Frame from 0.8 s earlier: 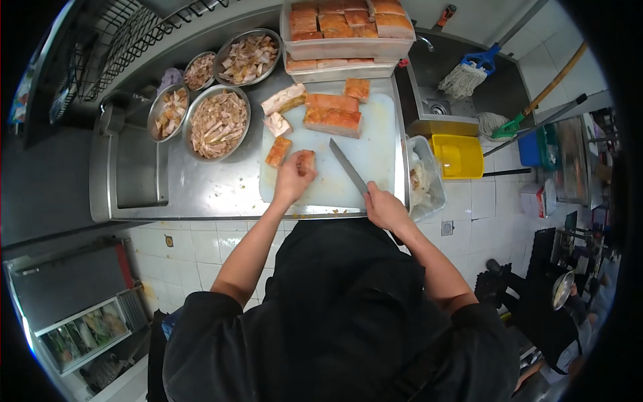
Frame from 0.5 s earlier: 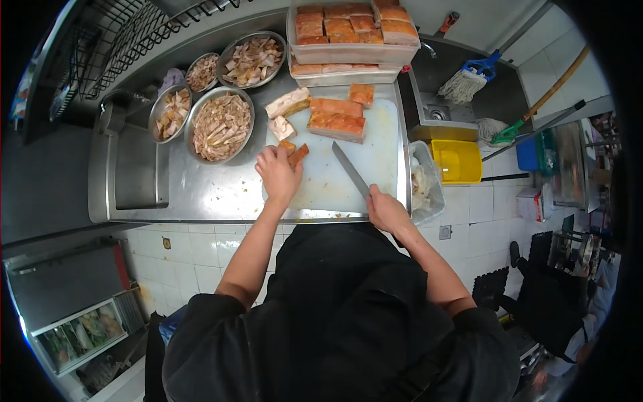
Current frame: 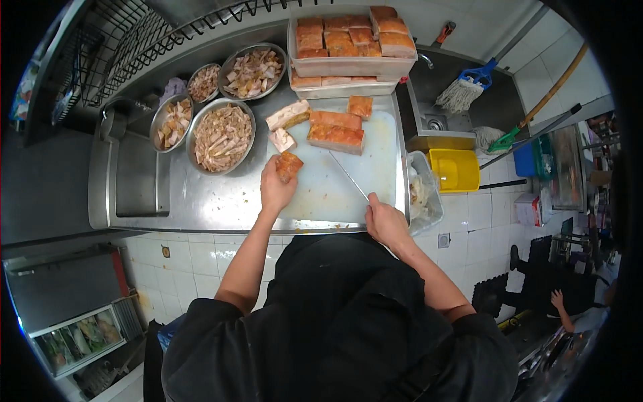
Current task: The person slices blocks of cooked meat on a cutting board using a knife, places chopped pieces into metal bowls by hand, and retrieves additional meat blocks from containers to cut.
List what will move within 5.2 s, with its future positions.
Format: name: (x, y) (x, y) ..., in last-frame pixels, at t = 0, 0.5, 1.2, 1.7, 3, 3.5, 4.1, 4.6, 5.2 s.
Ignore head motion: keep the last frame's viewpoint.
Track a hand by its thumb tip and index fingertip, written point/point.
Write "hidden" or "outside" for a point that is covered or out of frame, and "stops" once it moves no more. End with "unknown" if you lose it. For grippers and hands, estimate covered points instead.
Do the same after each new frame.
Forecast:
cleaver with black handle: (356, 184) (384, 197) (360, 186) (365, 201) (365, 201) (365, 201) (365, 201) (365, 201) (375, 187)
square block of roast pork: (360, 107) (360, 107) (358, 101) (341, 162) (341, 173) (345, 175) (342, 179) (337, 185) (324, 189)
small cut piece of pork: (287, 169) (286, 175) (285, 184) stops
left hand: (292, 174)/(279, 153) (293, 171)/(284, 146) (361, 89)/(363, 88) (333, 157)/(342, 140) (336, 191)/(322, 144) (341, 185)/(337, 157) (334, 174)/(337, 159) (324, 173)/(328, 170) (327, 201)/(309, 177)
right hand: (369, 207)/(373, 203) (407, 218)/(408, 206) (371, 208)/(378, 191) (339, 174)/(352, 140) (356, 189)/(356, 157) (360, 189)/(358, 178) (356, 193)/(342, 182) (358, 196)/(368, 165) (386, 215)/(391, 198)

